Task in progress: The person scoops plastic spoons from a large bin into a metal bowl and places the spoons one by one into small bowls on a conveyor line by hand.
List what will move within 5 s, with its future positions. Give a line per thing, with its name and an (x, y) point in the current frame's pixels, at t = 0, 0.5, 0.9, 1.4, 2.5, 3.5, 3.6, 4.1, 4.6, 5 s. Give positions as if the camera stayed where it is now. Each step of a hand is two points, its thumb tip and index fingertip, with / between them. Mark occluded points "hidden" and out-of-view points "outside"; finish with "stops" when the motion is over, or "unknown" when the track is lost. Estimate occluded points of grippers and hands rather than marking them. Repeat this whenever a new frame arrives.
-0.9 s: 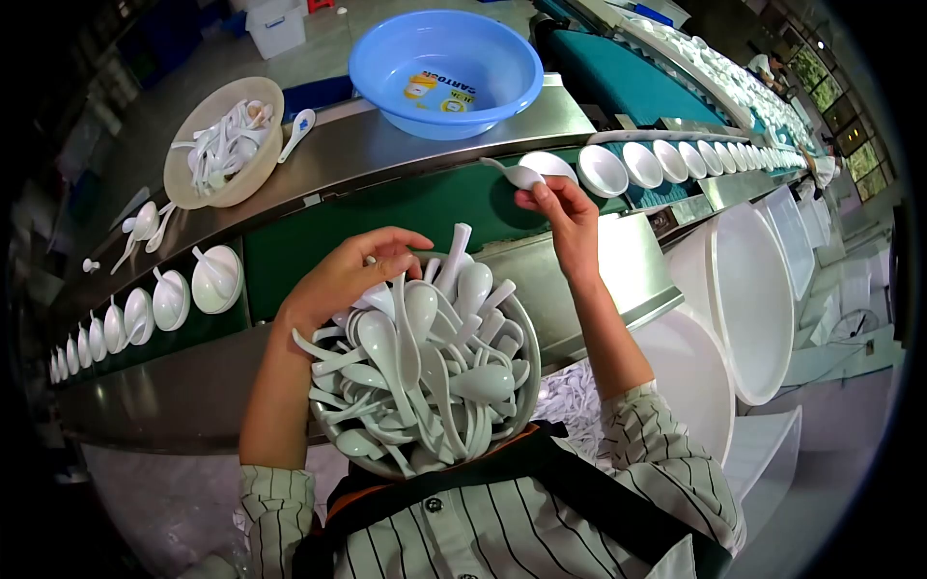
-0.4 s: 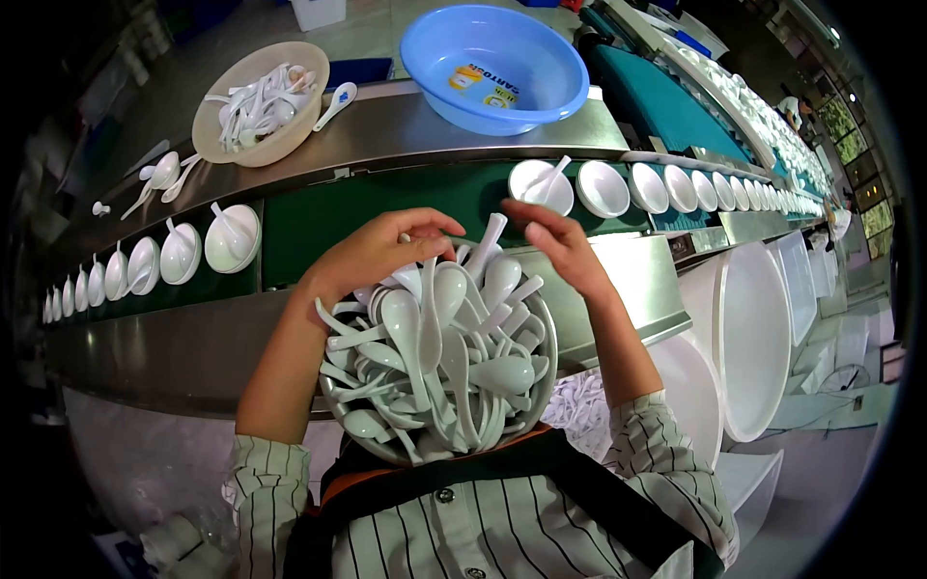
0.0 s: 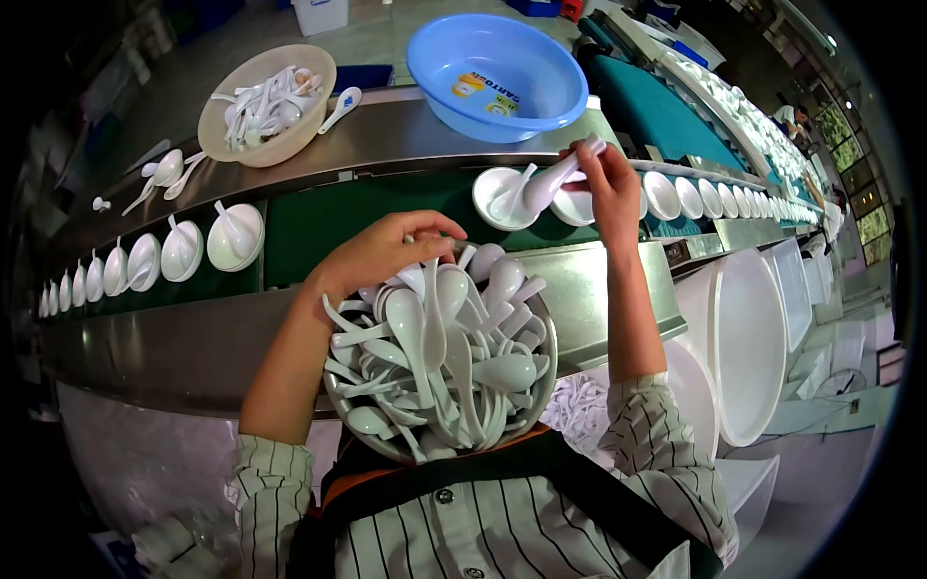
white plastic spoon: (555, 177) (217, 238) stops
white plastic spoon: hidden (602, 175) (271, 228) stops
white plastic spoon: hidden hidden (502, 281) (484, 274) (527, 194) (314, 219) stops
white plastic spoon: hidden hidden hidden hidden hidden hidden hidden (547, 187) (444, 202) (444, 202)
white plastic spoon: hidden hidden hidden hidden hidden hidden hidden (477, 297) (499, 212) (521, 191)
left hand: (452, 249)/(460, 242) (451, 246)/(462, 240) (449, 250)/(460, 245) (445, 262)/(456, 249) (433, 281)/(440, 277) (433, 298)/(443, 282) (428, 309)/(439, 291) (469, 310)/(466, 299) (478, 256)/(499, 221) (457, 287)/(465, 268)
right hand: (581, 148)/(571, 149) (613, 154)/(621, 172) (554, 226)/(548, 213) (495, 286)/(504, 254) (522, 178)/(537, 160) (492, 273)/(486, 236) (484, 286)/(483, 258) (547, 194)/(549, 173) (498, 188)/(483, 198) (529, 194)/(532, 186)

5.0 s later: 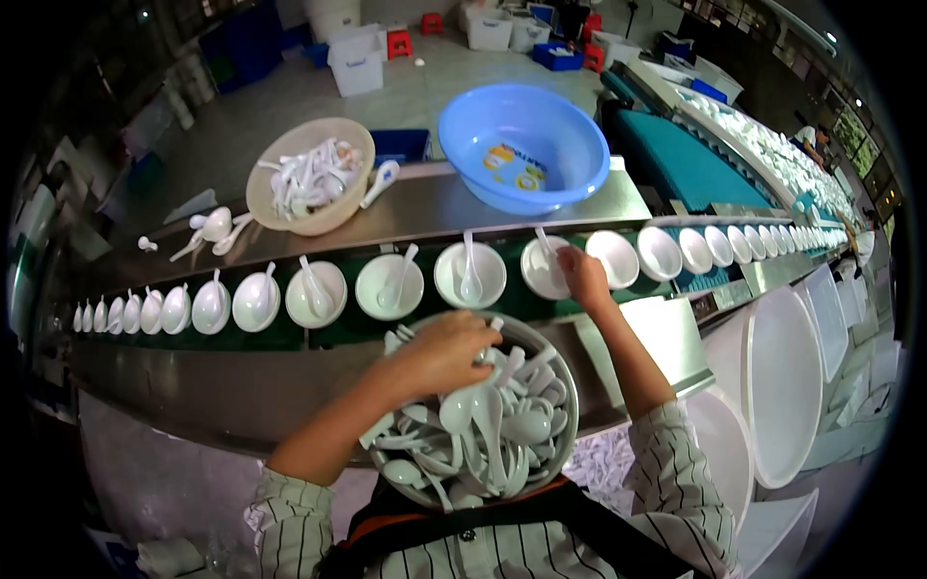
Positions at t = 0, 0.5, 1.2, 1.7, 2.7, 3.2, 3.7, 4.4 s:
white plastic spoon: (550, 258) (379, 279) stops
white plastic spoon: hidden (520, 339) (509, 282) (473, 265) (397, 291) stops
white plastic spoon: hidden hidden hidden hidden (450, 260) (414, 273) stops
white plastic spoon: hidden hidden (581, 333) (576, 343) (510, 260) stops
white plastic spoon: hidden hidden hidden hidden (562, 252) (525, 263) stops
white plastic spoon: hidden hidden hidden hidden hidden (519, 322) (538, 251) (489, 255)
white plastic spoon: hidden hidden hidden hidden (509, 296) (509, 294) (550, 276) (527, 262)
left hand: (484, 369)/(493, 346) (534, 370)/(514, 349) (501, 236)/(490, 239) (480, 240)/(458, 217) (441, 244)/(433, 241) (503, 291)/(504, 274) (486, 308)/(486, 303) (511, 284)/(501, 286)
right hand: (559, 261)/(561, 252) (561, 365)/(560, 347) (575, 338)/(580, 327) (577, 353)/(579, 337) (561, 228)/(561, 221) (534, 322)/(528, 306) (554, 223)/(553, 226) (530, 240)/(527, 228)

